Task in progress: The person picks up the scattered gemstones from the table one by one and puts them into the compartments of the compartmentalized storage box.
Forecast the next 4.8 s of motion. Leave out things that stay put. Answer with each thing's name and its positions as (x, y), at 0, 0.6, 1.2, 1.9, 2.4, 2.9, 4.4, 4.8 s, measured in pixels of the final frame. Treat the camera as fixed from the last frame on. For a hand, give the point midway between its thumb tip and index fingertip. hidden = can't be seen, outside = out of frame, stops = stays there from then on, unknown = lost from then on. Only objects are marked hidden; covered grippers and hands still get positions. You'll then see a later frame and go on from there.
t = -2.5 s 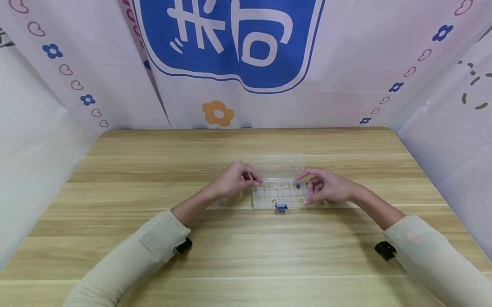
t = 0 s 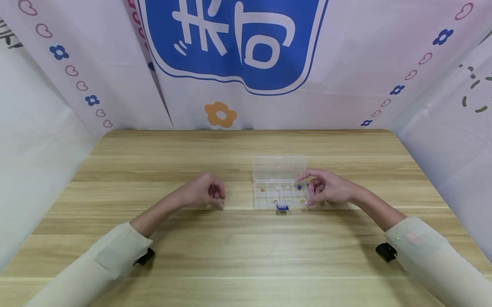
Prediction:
clear pale gemstone: (223, 203) (223, 202) (224, 202) (226, 200) (227, 198) (229, 196) (243, 193) (246, 193)
left hand: (216, 203) (215, 204) (216, 203) (219, 201) (220, 199) (223, 196) (235, 194) (239, 194)

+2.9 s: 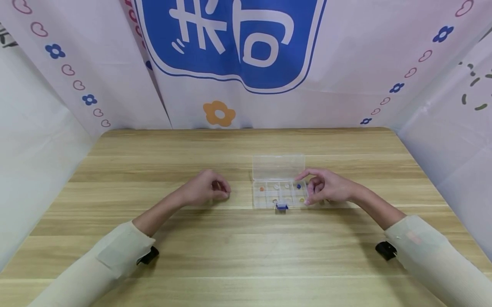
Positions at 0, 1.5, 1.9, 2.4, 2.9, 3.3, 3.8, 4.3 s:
clear pale gemstone: (228, 195) (242, 193) (245, 193) (251, 191) (257, 191) (259, 193) (261, 195) (261, 201)
left hand: (222, 196) (234, 193) (238, 193) (244, 192) (251, 192) (253, 194) (253, 194) (249, 193)

